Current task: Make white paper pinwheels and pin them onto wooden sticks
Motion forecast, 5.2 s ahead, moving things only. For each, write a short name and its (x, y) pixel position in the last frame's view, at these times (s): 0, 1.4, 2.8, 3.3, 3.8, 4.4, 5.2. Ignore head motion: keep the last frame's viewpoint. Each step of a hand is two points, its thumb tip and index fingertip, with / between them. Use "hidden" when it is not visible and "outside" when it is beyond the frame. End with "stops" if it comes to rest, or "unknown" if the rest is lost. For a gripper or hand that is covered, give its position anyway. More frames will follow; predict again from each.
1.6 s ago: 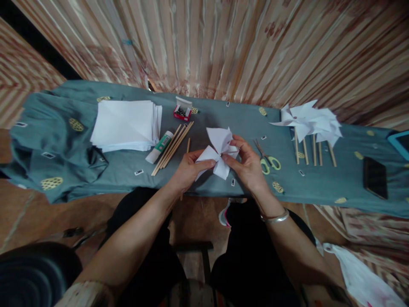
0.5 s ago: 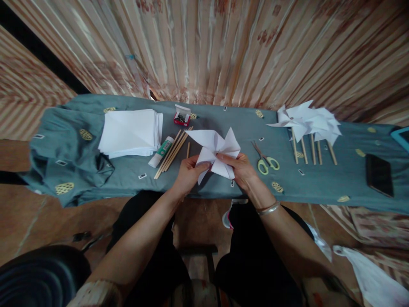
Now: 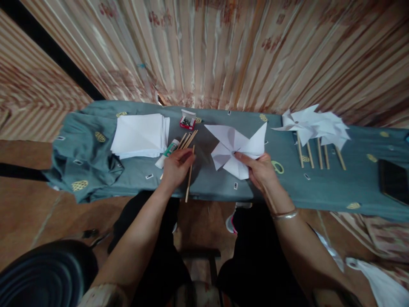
white paper pinwheel: (233, 152) (231, 160) (222, 155) (220, 156) (219, 155) (219, 155) (229, 155)
wooden stick: (190, 174) hidden (231, 143) (229, 144) (228, 144) (209, 166) (204, 170)
right hand: (233, 155)/(236, 149) (253, 161)/(242, 152) (243, 159)/(237, 144) (242, 156)/(234, 148) (239, 157)/(232, 148) (235, 155)/(229, 149) (231, 153)/(229, 149)

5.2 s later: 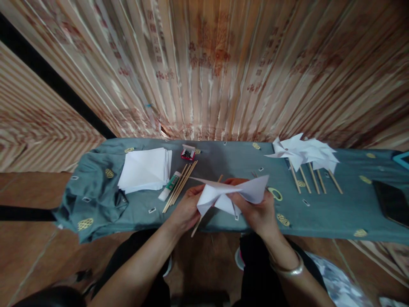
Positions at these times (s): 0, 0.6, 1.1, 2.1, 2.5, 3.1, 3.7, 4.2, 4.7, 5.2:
white paper pinwheel: (227, 194) (216, 199) (216, 197) (215, 198) (216, 197) (224, 193) (216, 192) (216, 189) (213, 192) (212, 191)
wooden stick: (206, 207) (207, 204) (209, 206) (221, 185) (222, 185) (208, 210) (197, 232) (198, 231) (196, 236) (195, 236)
left hand: (218, 193)/(217, 189) (217, 195)/(213, 189) (219, 200)/(213, 192) (219, 201)/(213, 192) (218, 199)/(214, 193) (219, 197)/(218, 195) (216, 202)/(212, 208) (216, 202)/(212, 205) (214, 204)/(210, 207) (212, 205)/(210, 206)
right hand: (229, 192)/(226, 188) (232, 200)/(223, 192) (234, 197)/(224, 190) (229, 196)/(221, 193) (230, 197)/(223, 194) (226, 194)/(225, 191) (217, 193)/(218, 190) (217, 192)/(219, 188) (215, 194)/(217, 190) (215, 195)/(217, 190)

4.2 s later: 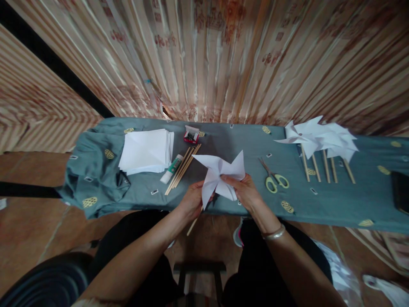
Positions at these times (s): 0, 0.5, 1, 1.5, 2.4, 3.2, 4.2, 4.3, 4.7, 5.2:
white paper pinwheel: (219, 174) (217, 176) (216, 176) (217, 176) (219, 177) (218, 177) (219, 174) (219, 175) (222, 188) (224, 188)
wooden stick: (199, 214) (197, 218) (196, 218) (197, 218) (199, 213) (197, 216) (199, 211) (196, 212) (206, 189) (216, 184)
left hand: (220, 187)/(214, 189) (216, 188)/(212, 191) (214, 189)/(212, 190) (215, 189)/(212, 193) (217, 190)/(214, 191) (216, 190)/(212, 192) (218, 186)/(214, 186) (219, 184)/(214, 183) (215, 183)/(212, 178) unknown
right hand: (221, 177)/(222, 172) (218, 178)/(221, 175) (218, 179)/(220, 174) (219, 180)/(221, 175) (220, 181)/(224, 174) (218, 180)/(222, 175) (219, 177)/(222, 173) (221, 178)/(223, 173) (229, 187)/(227, 183) (241, 191)/(231, 180)

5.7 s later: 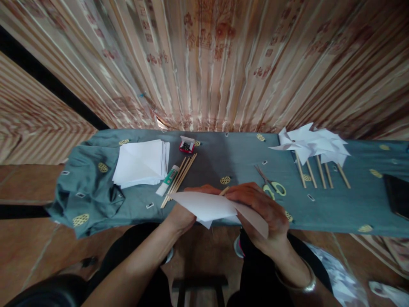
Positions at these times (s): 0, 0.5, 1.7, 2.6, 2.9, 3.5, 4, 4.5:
white paper pinwheel: (219, 209) (220, 213) (220, 194) (217, 186) (217, 187) (217, 195) (217, 196) (215, 199)
wooden stick: (223, 192) (224, 196) hidden hidden hidden (197, 243) hidden hidden
left hand: (219, 197)/(221, 201) (220, 201)/(223, 201) (219, 196)/(218, 202) (217, 192)/(216, 194) (217, 195)/(216, 197) (220, 209)/(219, 208) (216, 203)/(217, 208) (218, 205)/(213, 205)
right hand: (235, 210)/(226, 200) (235, 207)/(229, 203) (223, 194)/(221, 194) (220, 188)/(218, 189) (218, 189)/(219, 190) (219, 199)/(218, 195) (218, 200)/(218, 197) (217, 200)/(217, 200)

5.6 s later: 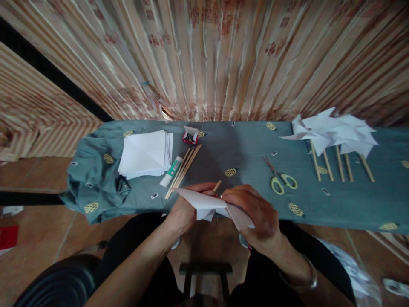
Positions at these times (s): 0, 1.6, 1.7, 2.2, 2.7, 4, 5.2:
white paper pinwheel: (215, 206) (220, 205) (218, 196) (217, 192) (218, 186) (216, 204) (214, 207)
left hand: (217, 192)/(217, 186) (216, 198)/(219, 193) (217, 196)/(217, 196) (217, 195)/(216, 194) (205, 183)/(207, 194) (218, 192)/(217, 194) (218, 195)/(219, 195)
right hand: (231, 208)/(220, 202) (226, 198)/(219, 197) (221, 194)/(219, 192) (219, 193)/(219, 192) (220, 188)/(222, 192) (225, 203)/(217, 193) (227, 208)/(219, 195)

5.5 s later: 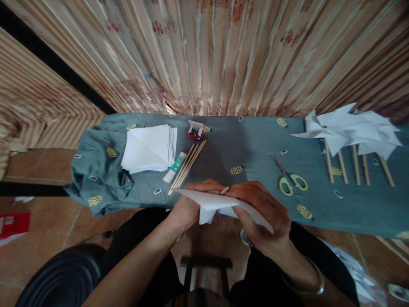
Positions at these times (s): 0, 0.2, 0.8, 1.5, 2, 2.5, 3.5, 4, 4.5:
white paper pinwheel: (224, 206) (225, 193) (221, 181) (221, 179) (224, 178) (220, 198) (227, 202) stops
wooden stick: (224, 190) hidden hidden hidden hidden (221, 180) (228, 187) stops
left hand: (223, 195)/(225, 194) (222, 193)/(221, 195) (216, 182)/(219, 185) (222, 188)/(221, 181) (209, 173)/(215, 179) (223, 183)/(222, 178) (229, 190)/(227, 190) stops
right hand: (233, 204)/(227, 199) (228, 195)/(228, 197) (223, 186)/(224, 186) (222, 183)/(223, 185) (225, 181)/(226, 182) (234, 197)/(225, 192) (237, 202)/(230, 191) stops

